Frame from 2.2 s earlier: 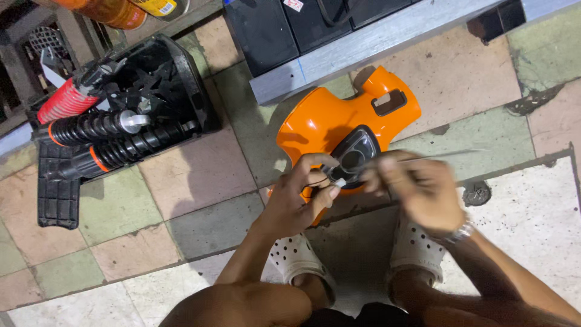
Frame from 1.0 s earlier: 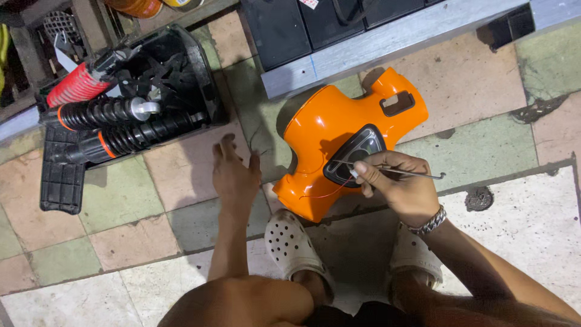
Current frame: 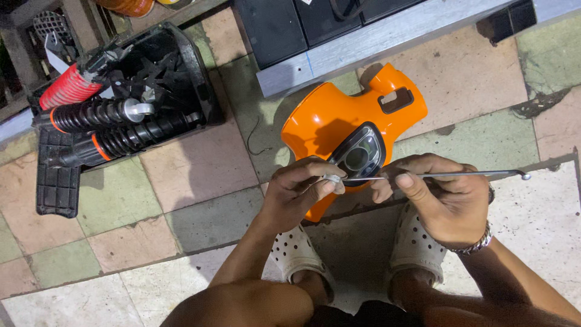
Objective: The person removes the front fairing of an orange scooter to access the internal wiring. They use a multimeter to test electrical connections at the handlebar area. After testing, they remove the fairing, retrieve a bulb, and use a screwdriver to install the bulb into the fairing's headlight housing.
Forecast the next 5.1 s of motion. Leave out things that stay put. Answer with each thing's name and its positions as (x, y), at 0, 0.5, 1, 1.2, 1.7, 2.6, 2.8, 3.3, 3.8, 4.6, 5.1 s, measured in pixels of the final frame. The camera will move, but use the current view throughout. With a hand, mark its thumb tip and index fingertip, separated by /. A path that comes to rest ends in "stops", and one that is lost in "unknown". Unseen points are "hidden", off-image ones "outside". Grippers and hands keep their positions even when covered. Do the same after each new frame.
thin metal spoke: (436, 175) (436, 174) (435, 170) (430, 162) (391, 174) (444, 177) (446, 172) (442, 178) (402, 195) (404, 174) (447, 167)
small white connector housing: (333, 180) (340, 184) (347, 185) (348, 178) (351, 177) (340, 177) (343, 180) (347, 185) (348, 182) (348, 174) (390, 155)
left hand: (332, 186)/(341, 176) (340, 192)/(346, 181) (346, 190)/(354, 185) (346, 183)/(350, 172) (352, 183)/(346, 157) (336, 181)/(344, 176) (339, 185)/(346, 181) (343, 190)/(348, 184) (345, 185)/(352, 180) (341, 178)/(338, 154) (338, 180)/(335, 161)
right hand: (401, 177)/(392, 179) (398, 180)/(387, 185) (388, 173)/(392, 186) (390, 168)/(381, 176) (356, 180)/(352, 179) (396, 181)/(391, 178) (396, 180)/(390, 181) (387, 189)/(386, 190) (383, 197)/(386, 187) (364, 168)/(354, 172) (396, 148)/(394, 157)

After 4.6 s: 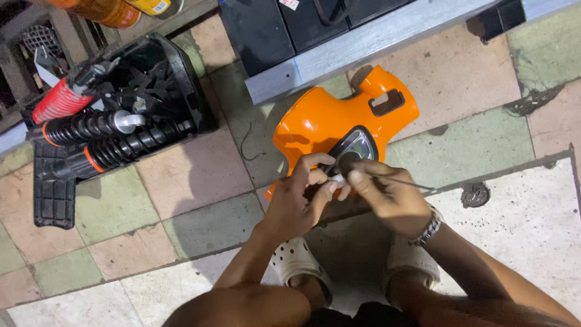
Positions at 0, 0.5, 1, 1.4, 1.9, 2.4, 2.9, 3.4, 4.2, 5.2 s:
orange scooter fairing with headlight: (338, 134) (338, 134) (342, 140) (352, 139) (353, 192) (350, 211) (352, 190) stops
thin metal spoke: (392, 180) (435, 170) (411, 162) (410, 167) (438, 153) (468, 138) stops
small white connector housing: (337, 181) (380, 159) hidden hidden hidden (403, 146) stops
wiring harness with white plugs: hidden hidden hidden hidden (332, 147) (327, 148) (323, 148) (329, 173) (327, 177) (345, 190)
left hand: (331, 185)/(327, 161) (326, 188)/(324, 168) (297, 162)/(299, 155) (305, 155)/(306, 151) (342, 260)/(351, 253) (337, 288)/(341, 270) (287, 193)/(293, 189) (309, 168)/(317, 165) (300, 183)/(304, 182) (311, 200)/(315, 187)
right hand: (352, 175)/(343, 178) (386, 152)/(384, 161) (401, 147)/(405, 142) (400, 161)/(407, 147) (477, 147)/(482, 110) (300, 185)/(308, 151) (341, 174)/(319, 190) (337, 191)/(318, 192) (341, 199)/(329, 200) (360, 196)/(344, 196)

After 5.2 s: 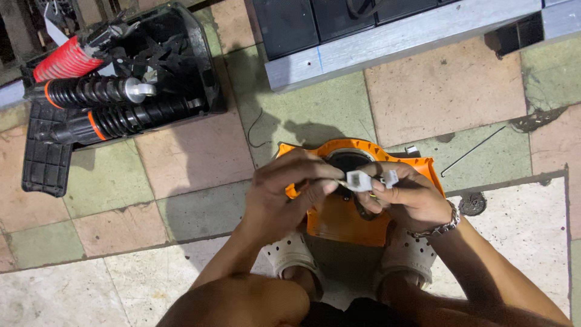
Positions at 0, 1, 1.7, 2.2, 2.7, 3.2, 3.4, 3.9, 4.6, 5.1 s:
short red wire: hidden hidden hidden hidden hidden hidden hidden (343, 214) (326, 229) (339, 222)
wiring harness with white plugs: (362, 182) (370, 204) (359, 197) (352, 187) (345, 173) (345, 171) (363, 178) (373, 196) (368, 200) (361, 195)
left hand: (331, 187)/(336, 174) (348, 221)/(342, 207) (335, 215)/(340, 200) (329, 193)/(331, 187) (321, 174)/(327, 171) (323, 167)/(328, 164) (337, 200)/(344, 184) (345, 227)/(352, 206) (264, 145)/(262, 137) (337, 203)/(340, 192)
right hand: (375, 189)/(357, 189) (381, 204)/(371, 198) (371, 198)/(368, 201) (366, 189)/(361, 186) (361, 180)/(354, 182) (360, 181)/(347, 183) (370, 189)/(356, 181) (384, 202)/(371, 188) (375, 204)/(359, 197) (375, 199)/(362, 196)

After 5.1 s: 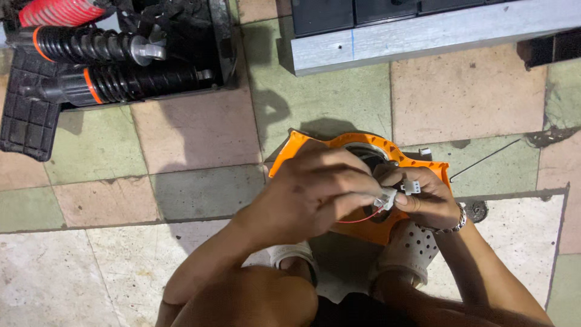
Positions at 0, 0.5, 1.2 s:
left hand: (372, 206)/(377, 194) (377, 210)/(368, 189) (369, 209)/(358, 193)

